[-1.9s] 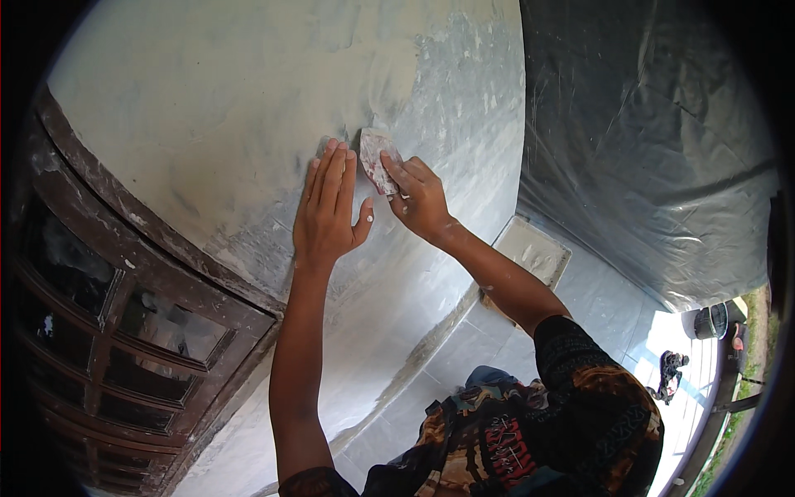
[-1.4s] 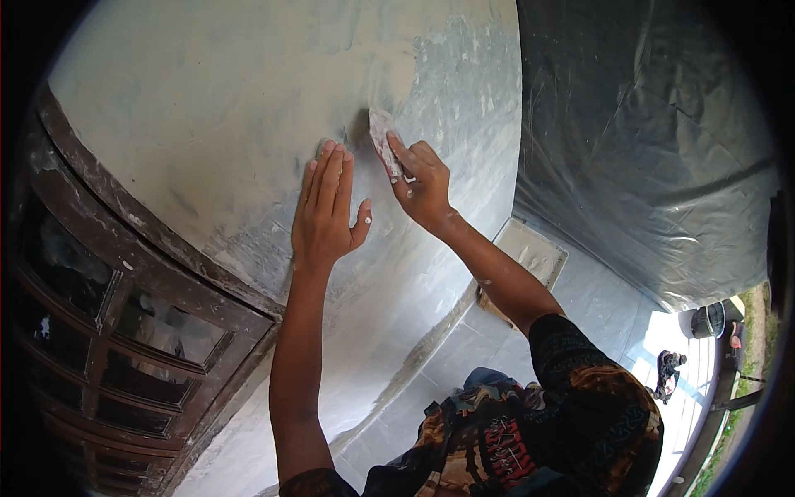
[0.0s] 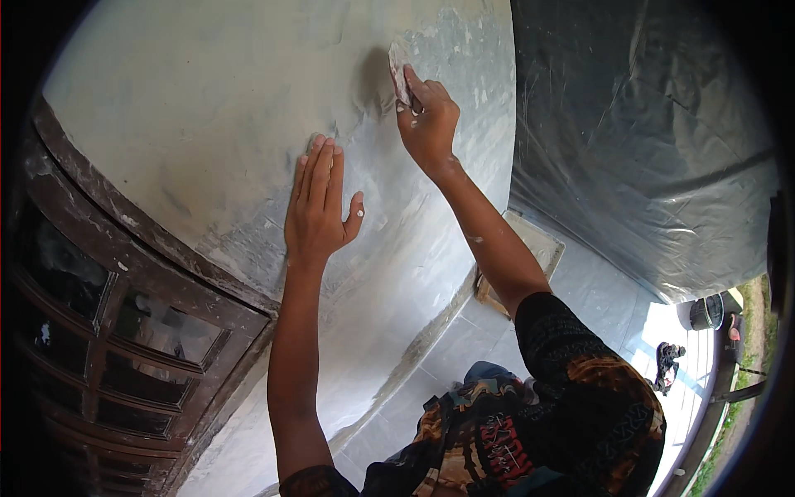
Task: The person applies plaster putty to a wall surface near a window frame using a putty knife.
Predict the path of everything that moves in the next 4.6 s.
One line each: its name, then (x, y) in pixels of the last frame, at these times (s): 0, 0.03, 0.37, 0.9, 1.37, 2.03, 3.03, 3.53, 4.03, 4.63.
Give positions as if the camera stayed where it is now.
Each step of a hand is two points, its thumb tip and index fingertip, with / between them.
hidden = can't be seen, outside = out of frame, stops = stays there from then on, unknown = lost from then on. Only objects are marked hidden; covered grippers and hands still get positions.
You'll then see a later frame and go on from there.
red putty knife smeared with plaster: (399, 75) (399, 67) (371, 133) (400, 86) (397, 80) (382, 106) (371, 143) (366, 156) (372, 195) (480, 196)
right hand: (397, 114)/(396, 77) (403, 95)/(404, 59) (388, 159)/(380, 118) (402, 122)/(401, 83) (402, 117)/(399, 79) (393, 138)/(390, 98) (383, 174)/(375, 136) (383, 182)/(372, 144) (390, 218)/(379, 187) (489, 203)/(481, 202)

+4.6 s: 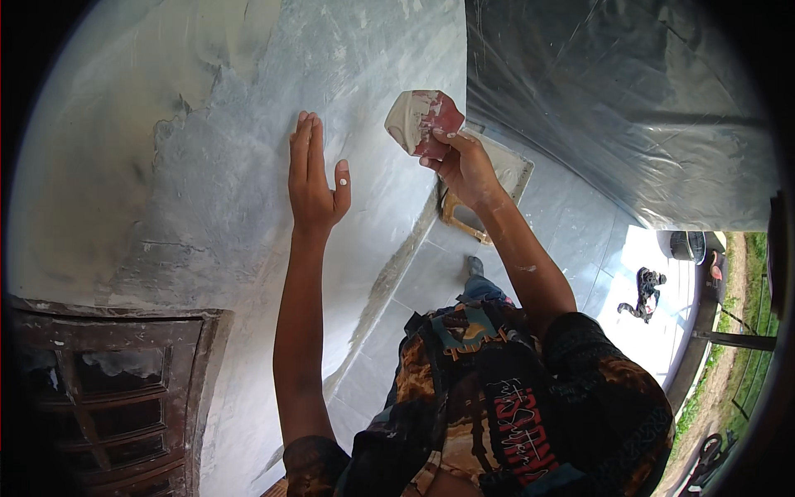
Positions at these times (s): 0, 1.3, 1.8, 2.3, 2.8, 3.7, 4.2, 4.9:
red putty knife smeared with plaster: (424, 123) (467, 211) (488, 206) (493, 227) (477, 201) (501, 184) (484, 198) (499, 184)
left hand: (338, 159)/(318, 119) (454, 210)/(447, 201) (450, 211)/(443, 202) (462, 214)/(456, 204) (461, 218)/(454, 208) (461, 218)/(457, 210) stops
right hand: (436, 132)/(426, 130) (468, 221)/(467, 212) (490, 210)/(488, 210) (501, 237)/(499, 231) (486, 205)/(482, 203) (507, 185)/(500, 177) (492, 203)/(489, 196) (504, 189)/(499, 181)

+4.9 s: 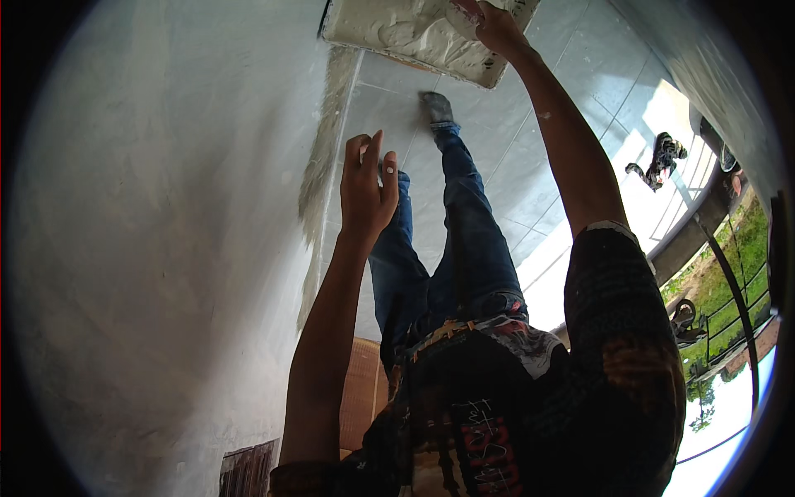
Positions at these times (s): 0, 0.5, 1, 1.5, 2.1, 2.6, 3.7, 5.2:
red putty knife smeared with plaster: (467, 11) (459, 46) (475, 48) outside hidden hidden hidden hidden
left hand: (391, 156)/(381, 133) (392, 155)/(382, 132) (391, 152)/(380, 126) (337, 154)/(303, 108) unknown
right hand: (479, 21)/(466, 4) (477, 49)/(468, 36) (489, 53)/(473, 43) (509, 16)/outside unknown

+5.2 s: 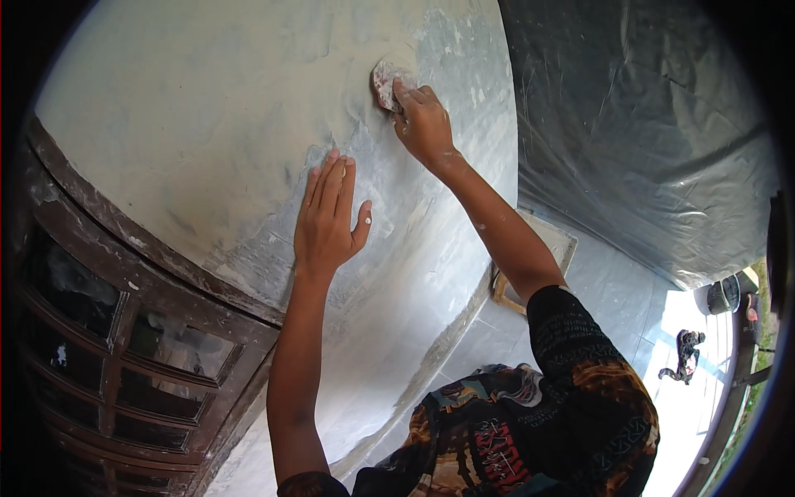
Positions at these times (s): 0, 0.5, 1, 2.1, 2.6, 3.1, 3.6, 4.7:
red putty knife smeared with plaster: (393, 84) (403, 95) (403, 106) (394, 142) (387, 145) (390, 132) (397, 113) (409, 53)
right hand: (398, 116)/(395, 80) (409, 125)/(407, 91) (413, 136)/(404, 101) (408, 175)/(395, 138) (405, 176)/(390, 140) (406, 164)/(391, 130) (409, 145)/(402, 107) (418, 84)/(414, 49)

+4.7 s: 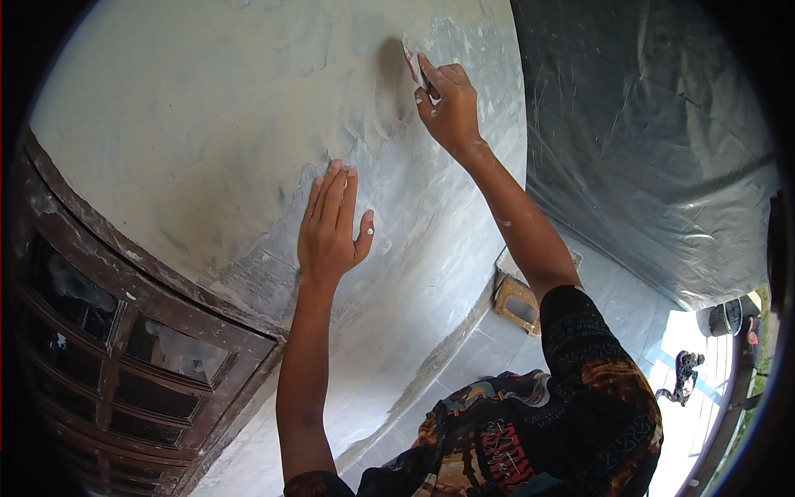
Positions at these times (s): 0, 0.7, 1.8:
red putty knife smeared with plaster: (414, 65) (395, 137) (391, 146)
right hand: (422, 97)/(419, 61) (408, 164)/(396, 129) (404, 179)/(394, 141)

